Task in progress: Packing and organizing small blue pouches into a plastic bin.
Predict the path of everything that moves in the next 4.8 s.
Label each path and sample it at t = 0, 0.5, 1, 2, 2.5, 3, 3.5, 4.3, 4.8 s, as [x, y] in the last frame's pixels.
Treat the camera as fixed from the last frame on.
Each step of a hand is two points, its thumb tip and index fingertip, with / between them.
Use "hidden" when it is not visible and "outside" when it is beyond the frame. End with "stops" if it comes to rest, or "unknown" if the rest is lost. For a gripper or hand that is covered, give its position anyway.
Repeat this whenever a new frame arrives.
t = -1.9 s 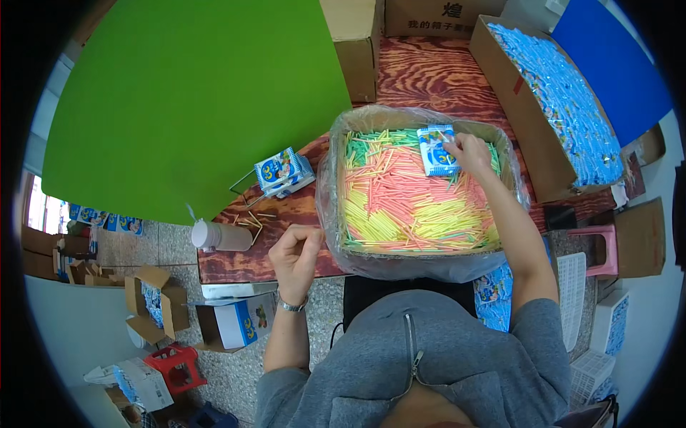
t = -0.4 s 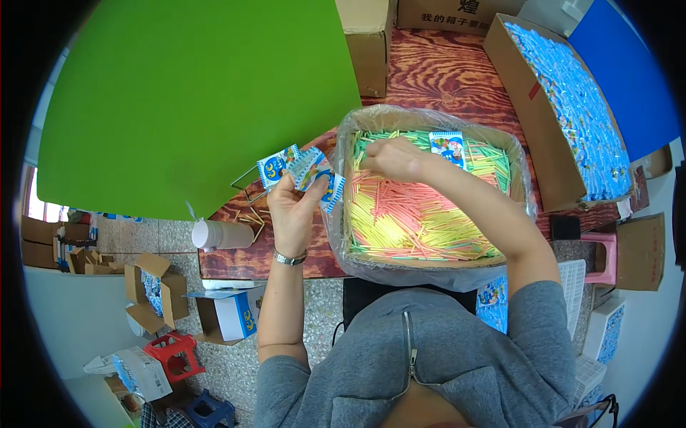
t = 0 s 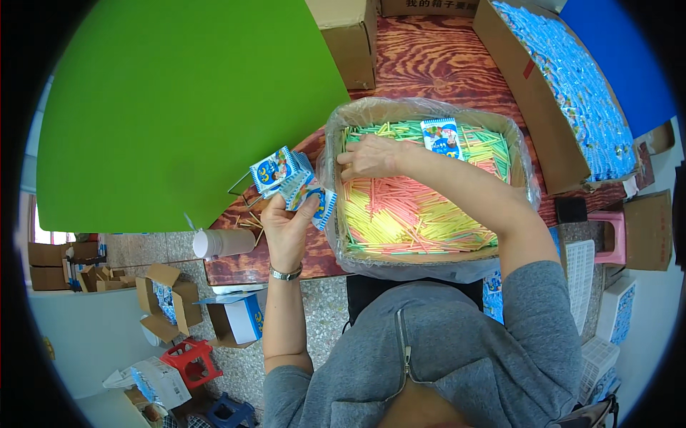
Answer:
blue printed pouch: [311, 197] [316, 202] [316, 203] [323, 202] [325, 203] [329, 204] [335, 201] [335, 142] [367, 150]
left hand: [314, 199]/[308, 185] [320, 204]/[315, 189] [322, 204]/[317, 191] [327, 202]/[321, 202] [330, 205]/[324, 202] [334, 204]/[328, 203] [336, 204]/[332, 189] [334, 141]/[339, 136] [369, 144]/[376, 145]
right hand: [357, 176]/[353, 177] [355, 181]/[356, 178] [357, 181]/[356, 178] [398, 185]/[370, 159] [392, 188]/[375, 167] [388, 183]/[379, 169] [384, 177]/[385, 170] [387, 181]/[395, 195] [382, 193]/[381, 200]

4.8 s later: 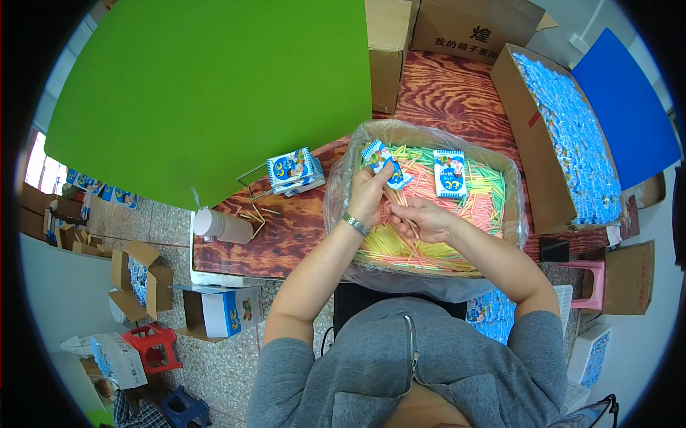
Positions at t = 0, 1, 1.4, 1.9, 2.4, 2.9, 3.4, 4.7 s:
blue printed pouch: [386, 165] [365, 168] [366, 164] [382, 175] [384, 192] [384, 192] [385, 194] [391, 185]
bunch of colored candy straws: [403, 212] [407, 183] [419, 180] [433, 179] [412, 165] [402, 170] [400, 173] hidden
left hand: [389, 160]/[394, 162] [369, 169]/[368, 162] [369, 162]/[369, 157] [382, 178]/[375, 170] [386, 193]/[383, 191] [390, 196]/[381, 194] [394, 204]/[377, 197] [393, 198]/[392, 178]
right hand: [391, 206]/[389, 213] [418, 183]/[412, 177] [411, 191]/[415, 194] [427, 192]/[437, 207] [420, 177]/[431, 168] [411, 182]/[423, 174] [408, 184]/[422, 177] [407, 186]/[407, 164]

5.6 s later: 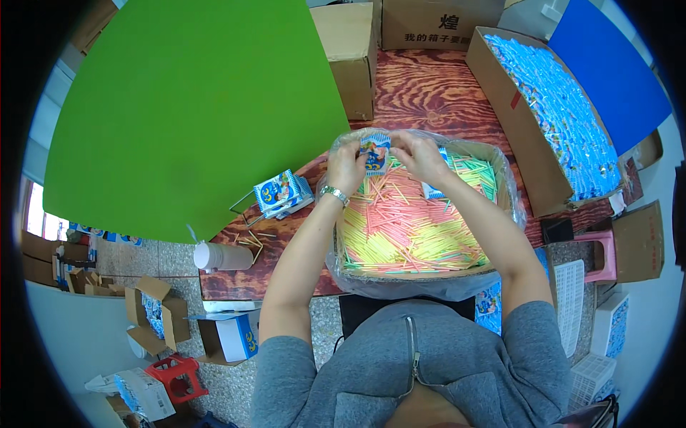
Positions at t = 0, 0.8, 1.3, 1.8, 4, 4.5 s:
blue printed pouch: hidden [438, 169] [387, 193] [326, 184] [318, 198] [323, 199]
left hand: [367, 155]/[362, 152] [355, 162]/[336, 143] [384, 197]/[387, 194] [326, 186]/[314, 204] [320, 199]/[310, 216] [324, 199]/[317, 215]
right hand: [390, 152]/[391, 140] [454, 159]/[460, 162] [389, 176]/[394, 175] [355, 203]/[360, 198] [375, 188]/[373, 186] [377, 194]/[375, 191]

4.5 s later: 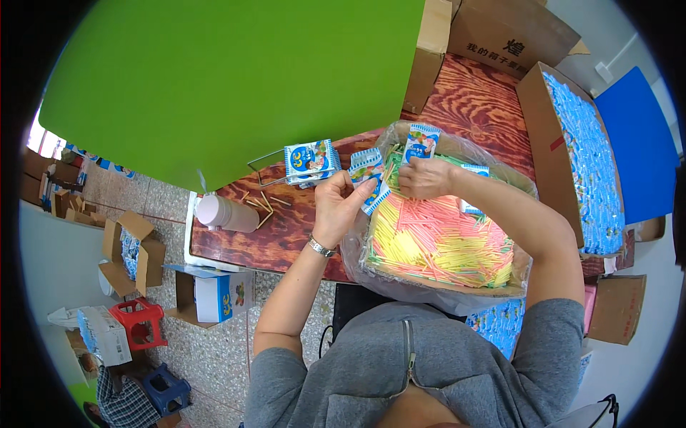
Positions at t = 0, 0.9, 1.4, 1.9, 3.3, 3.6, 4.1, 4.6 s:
blue printed pouch: [369, 180] [378, 178] [393, 187] [407, 190] [400, 196] [401, 197] [414, 177] [420, 161]
left hand: [373, 181]/[359, 195] [377, 181]/[363, 193] [395, 193]/[379, 192] [394, 197]/[381, 194] [396, 196]/[392, 186] [398, 197]/[395, 186] [402, 173]/[404, 169] [414, 162]/[407, 154]
right hand: [414, 190]/[413, 186] [421, 178]/[424, 186] [434, 180]/[437, 180] [438, 183]/[441, 174] [457, 156]/[455, 154] [442, 179]/[432, 166] [428, 166]/[417, 146] [438, 144]/[435, 125]

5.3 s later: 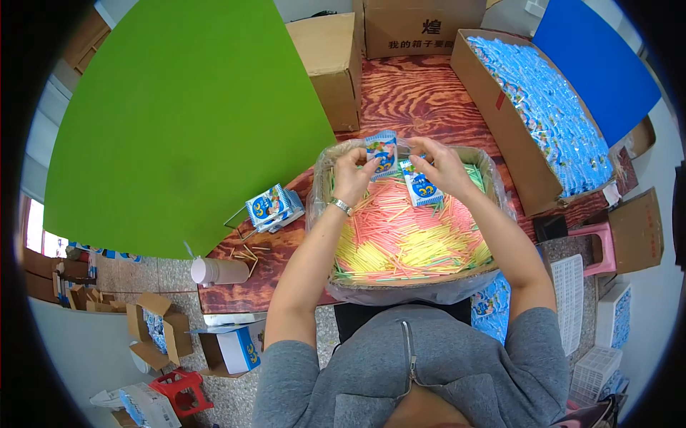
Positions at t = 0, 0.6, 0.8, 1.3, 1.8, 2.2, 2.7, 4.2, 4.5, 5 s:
blue printed pouch: [382, 154] [383, 147] [389, 149] [399, 160] [432, 165] stops
blue printed pouch: [422, 183] [424, 178] [425, 179] [452, 176] [470, 190] [420, 225] [417, 203] [391, 266] stops
stack of blue pouches: [422, 185] [424, 180] [425, 181] [452, 178] [469, 192] [420, 227] [412, 238] stops
left hand: [378, 160]/[374, 161] [377, 152]/[372, 154] [383, 155]/[378, 156] [396, 163]/[389, 152] [419, 163]/[410, 150] [359, 163]/[353, 157] [374, 217]/[368, 203] [390, 279]/[372, 280] stops
right hand: [416, 161]/[415, 144] [426, 180]/[441, 157] [423, 183]/[440, 165] [448, 179]/[458, 157] [465, 190]/[478, 171] [424, 225]/[435, 200] [425, 200]/[424, 193] [342, 213]/[351, 204] stops

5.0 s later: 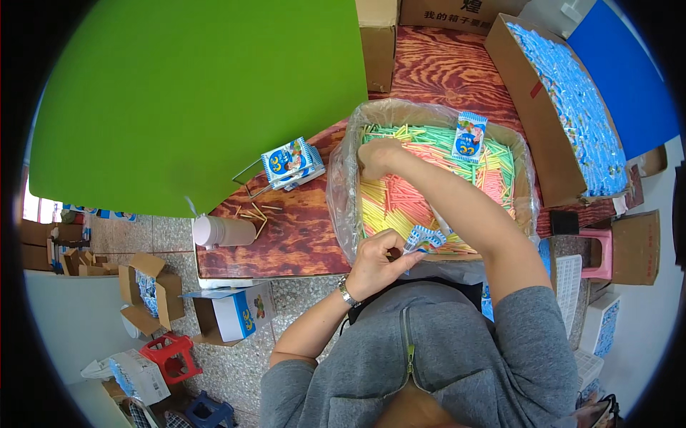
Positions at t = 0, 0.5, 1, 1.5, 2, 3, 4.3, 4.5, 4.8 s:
blue printed pouch: [424, 240] [421, 238] [426, 241] [413, 232] [405, 224] [386, 181] [437, 134] stops
bunch of colored candy straws: hidden hidden hidden hidden [371, 158] [418, 139] hidden hidden hidden
left hand: [420, 255]/[402, 255] [415, 254]/[399, 254] [422, 255]/[404, 257] [410, 248]/[394, 250] [403, 240]/[387, 241] [383, 195]/[369, 192] [438, 137]/[433, 132] [436, 134]/[430, 129] [426, 125]/[417, 118]
right hand: [370, 173]/[371, 165] [373, 178]/[376, 168] [373, 175]/[374, 167] [377, 176]/[376, 172] [386, 165]/[389, 158] [415, 139]/[420, 150] [463, 130]/[462, 114] [458, 176]/[470, 171] [453, 185]/[464, 187]

